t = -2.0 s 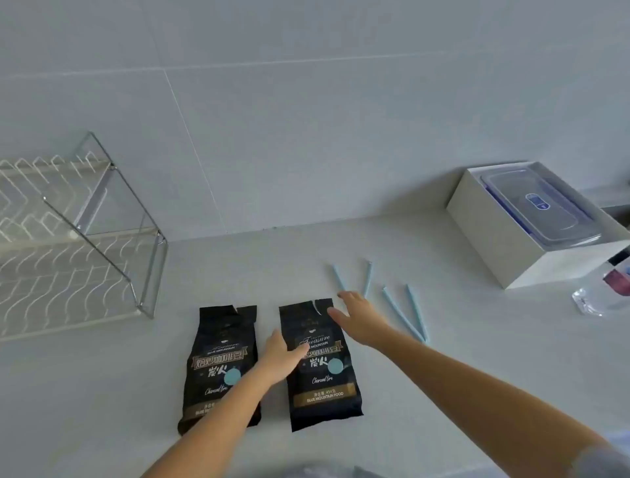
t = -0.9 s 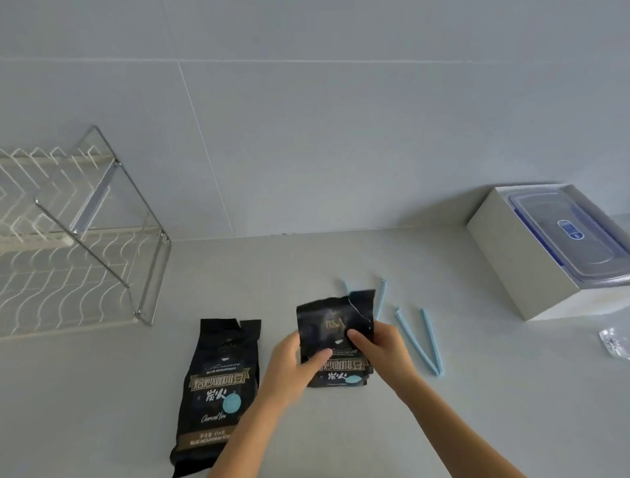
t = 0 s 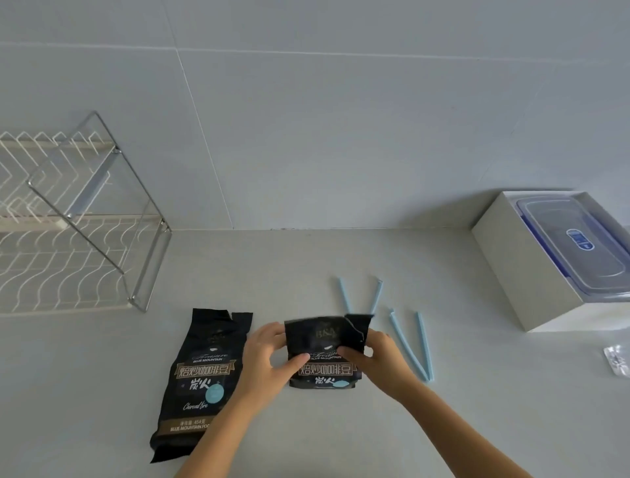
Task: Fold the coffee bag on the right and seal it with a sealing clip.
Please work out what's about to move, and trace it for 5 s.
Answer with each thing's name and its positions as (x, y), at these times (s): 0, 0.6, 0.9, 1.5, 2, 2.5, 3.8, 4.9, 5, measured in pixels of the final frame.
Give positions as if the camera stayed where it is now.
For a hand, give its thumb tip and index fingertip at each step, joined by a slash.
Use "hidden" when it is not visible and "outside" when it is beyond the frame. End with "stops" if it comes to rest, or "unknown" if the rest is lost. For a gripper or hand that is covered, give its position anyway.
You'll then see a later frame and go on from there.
black coffee bag: (327, 353) (318, 339) (320, 343) (310, 356) (316, 337) (316, 340) (318, 360) stops
light blue sealing clip: (361, 298) (361, 298) (361, 298) (361, 298) (361, 298) (361, 298) (361, 298) (361, 298) (361, 312)
left hand: (309, 351)/(310, 338) (306, 343)/(295, 340) (293, 345)/(288, 347) (306, 359)/(302, 342) (300, 334)/(291, 336) (291, 331)/(291, 350) (302, 343)/(300, 340) (303, 354)/(306, 349) (303, 352)/(305, 348)
right hand: (340, 348)/(336, 343) (335, 334)/(337, 338) (346, 336)/(340, 337) (334, 349)/(334, 354) (343, 327)/(341, 339) (345, 327)/(345, 342) (342, 333)/(343, 321) (358, 329)/(363, 321) (357, 342)/(365, 337)

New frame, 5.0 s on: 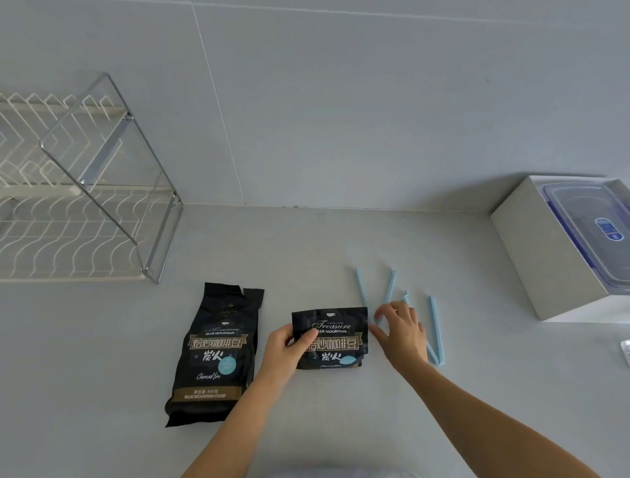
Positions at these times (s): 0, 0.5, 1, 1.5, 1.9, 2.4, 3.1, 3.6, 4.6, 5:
black coffee bag: (331, 339) (330, 338) (331, 340) (330, 341) (329, 343) (328, 345) (324, 351) (322, 355) (316, 348) (315, 348)
light blue sealing clip: (377, 293) (365, 284) (338, 311) (323, 317) (317, 318) (298, 332) (283, 324) (280, 322) (294, 324) (293, 332)
left hand: (315, 329)/(318, 326) (315, 327)/(317, 324) (315, 329)/(317, 323) (315, 329)/(317, 322) (317, 329)/(316, 319) (317, 332)/(318, 326) (304, 339)/(310, 344) (305, 340)/(308, 348) (290, 317)/(296, 323) (293, 315)/(298, 320)
right hand: (368, 322)/(376, 318) (385, 315)/(386, 313) (372, 322)/(369, 319) (363, 316)/(361, 300) (350, 321)/(337, 300) (319, 331)/(322, 310) (287, 325)/(288, 318) (282, 321)/(283, 323) (291, 323)/(291, 322) (296, 322)/(304, 324)

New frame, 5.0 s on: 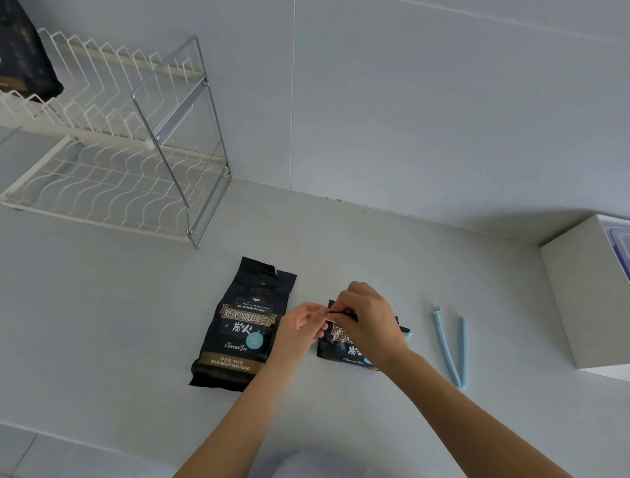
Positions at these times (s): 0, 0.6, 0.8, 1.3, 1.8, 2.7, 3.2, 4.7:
black coffee bag: (345, 343) (347, 346) (347, 346) (344, 350) (362, 350) (374, 362) (378, 358) (382, 361)
light blue sealing clip: (362, 324) (355, 325) (354, 327) (345, 331) (370, 337) (382, 332) (382, 335) (388, 338)
left hand: (328, 307)/(332, 312) (333, 310)/(331, 314) (329, 307)/(327, 322) (323, 313)/(316, 335) (350, 298)/(356, 297) (390, 334)/(379, 333) (388, 336)/(371, 343) (391, 340)/(379, 342)
right hand: (331, 314)/(338, 317) (335, 320)/(339, 322) (335, 328)/(336, 314) (331, 321)/(328, 326) (393, 349)/(389, 338) (391, 307)/(380, 322) (394, 310)/(382, 322) (398, 339)/(392, 331)

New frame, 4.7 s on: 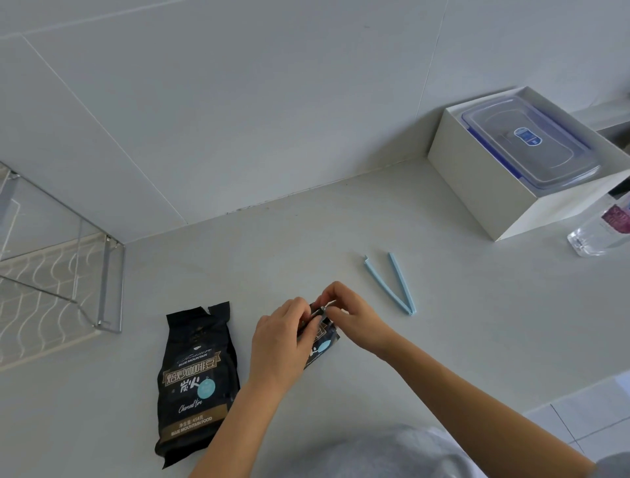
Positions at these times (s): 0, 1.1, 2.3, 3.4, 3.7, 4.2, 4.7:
black coffee bag: (321, 338) (311, 346) (283, 354) (300, 347) (298, 351) (300, 346) (299, 345)
light blue sealing clip: (317, 314) (313, 324) (287, 334) (291, 336) (289, 342) (294, 339) (294, 337)
left hand: (318, 316)/(306, 325) (310, 323)/(295, 330) (276, 342)/(281, 344) (291, 339)/(292, 325) (289, 340)/(294, 329) (284, 335)/(285, 322) (280, 337)/(275, 333)
right hand: (330, 309)/(320, 306) (322, 302)/(308, 306) (253, 351)/(248, 340) (303, 336)/(302, 321) (290, 336)/(304, 328) (304, 324)/(300, 320) (322, 316)/(322, 318)

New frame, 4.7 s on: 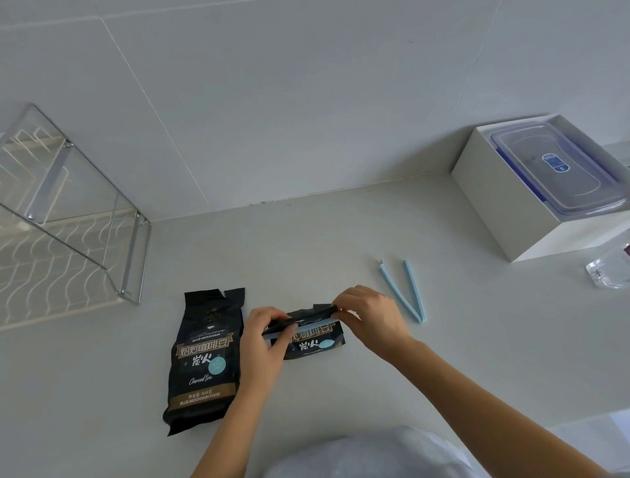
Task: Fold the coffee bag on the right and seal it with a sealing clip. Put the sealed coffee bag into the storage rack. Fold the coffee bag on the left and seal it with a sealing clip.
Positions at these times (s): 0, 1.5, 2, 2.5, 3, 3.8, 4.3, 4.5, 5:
black coffee bag: (311, 334) (285, 270) (150, 332) outside outside outside outside stops
light blue sealing clip: (307, 326) (277, 246) (121, 316) outside outside outside outside stops
left hand: (293, 325)/(291, 320) (248, 290)/(253, 274) (72, 424)/(77, 390) outside outside outside outside (78, 233)/(34, 193) (192, 339)/(194, 341)
right hand: (336, 310)/(336, 312) (318, 273)/(320, 249) (164, 334)/(170, 320) outside outside outside outside (83, 219)/(108, 178) (228, 328)/(243, 320)

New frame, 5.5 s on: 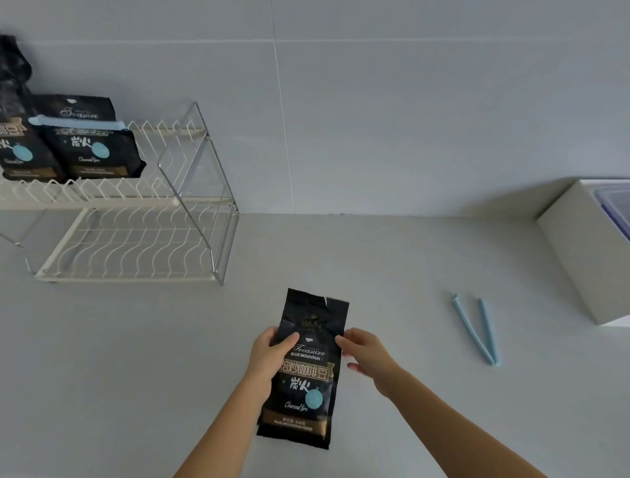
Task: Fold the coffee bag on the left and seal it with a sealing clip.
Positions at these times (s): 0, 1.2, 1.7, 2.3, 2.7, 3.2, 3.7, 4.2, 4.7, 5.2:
black coffee bag: (305, 369) (359, 312) (358, 311) (357, 313) (357, 312) (357, 311) (366, 301) stops
left hand: (299, 334)/(293, 334) (339, 307)/(342, 300) (335, 305)/(340, 298) (341, 311)/(339, 300) (343, 305)/(344, 300) (335, 290)/(337, 290) (344, 286)/(347, 286) (340, 295)/(341, 290) (341, 297)/(336, 286) (335, 296)/(342, 285)
right hand: (336, 338)/(337, 345) (373, 308)/(368, 297) (376, 308)/(373, 298) (374, 309)/(372, 301) (373, 307)/(372, 299) (372, 287)/(366, 282) (383, 275)/(379, 280) (375, 304)/(373, 294) (377, 304)/(375, 299) (383, 301)/(388, 278)

